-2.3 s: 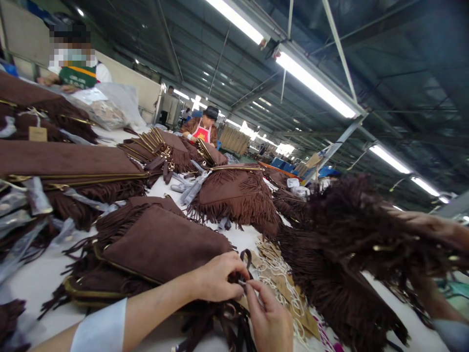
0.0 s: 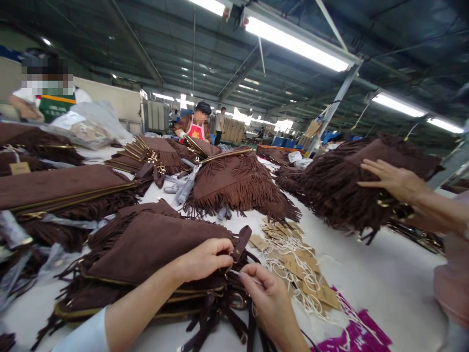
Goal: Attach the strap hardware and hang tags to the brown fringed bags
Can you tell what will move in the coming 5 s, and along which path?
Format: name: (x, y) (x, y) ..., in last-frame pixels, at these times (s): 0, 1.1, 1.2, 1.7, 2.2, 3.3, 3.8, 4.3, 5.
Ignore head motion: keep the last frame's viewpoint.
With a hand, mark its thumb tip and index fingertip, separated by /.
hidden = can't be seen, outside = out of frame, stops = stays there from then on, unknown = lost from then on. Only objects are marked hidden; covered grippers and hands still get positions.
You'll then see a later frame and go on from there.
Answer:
brown paper hang tag with white string: (255, 313) (258, 318) (259, 320) (257, 319) (260, 322) (245, 297) stops
brown strap with metal clasp: (238, 254) (222, 246) (222, 247) (225, 249) (221, 259) (240, 262) (237, 256) (232, 256) (231, 260)
left hand: (231, 265)/(233, 264) (234, 249)/(232, 252) (235, 249)/(232, 252) (236, 253)/(234, 255) (222, 272)/(216, 280) (234, 266)/(233, 270) (230, 264)/(232, 275) (230, 262)/(232, 275) (232, 259)/(230, 261)
right hand: (240, 275)/(239, 285) (237, 272)/(241, 282) (239, 271)/(243, 280) (229, 268)/(231, 277) (226, 267)/(234, 281) (236, 255)/(236, 267) (236, 252)/(237, 265) (232, 255)/(232, 266) (238, 257)/(239, 269)

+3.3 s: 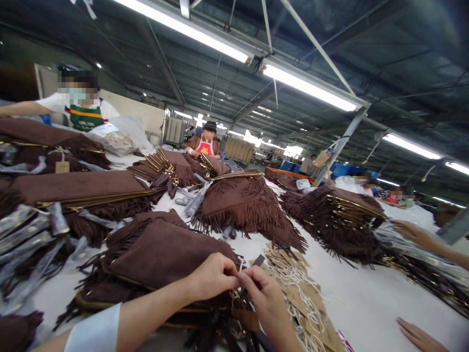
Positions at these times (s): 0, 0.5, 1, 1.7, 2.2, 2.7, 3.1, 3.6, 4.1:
brown paper hang tag with white string: (247, 318) (245, 316) (245, 316) (244, 317) (245, 316) (249, 300) (240, 282) (241, 277) (236, 280)
brown strap with metal clasp: (251, 270) (248, 266) (244, 265) (243, 269) (242, 268) (226, 270) (226, 270) hidden hidden
left hand: (238, 284)/(237, 289) (234, 281)/(236, 293) (234, 279)/(235, 294) (237, 276)/(234, 278) (236, 277)/(233, 280) (231, 267)/(226, 268) (229, 258)/(223, 262) (224, 265)/(224, 267) (229, 273)/(233, 285)
right hand: (241, 273)/(239, 285) (241, 270)/(241, 284) (237, 273)/(236, 285) (242, 276)/(243, 289) (242, 277)/(242, 289) (255, 304)/(253, 309) (247, 279)/(245, 284) (247, 277)/(244, 267) (241, 276)/(236, 264)

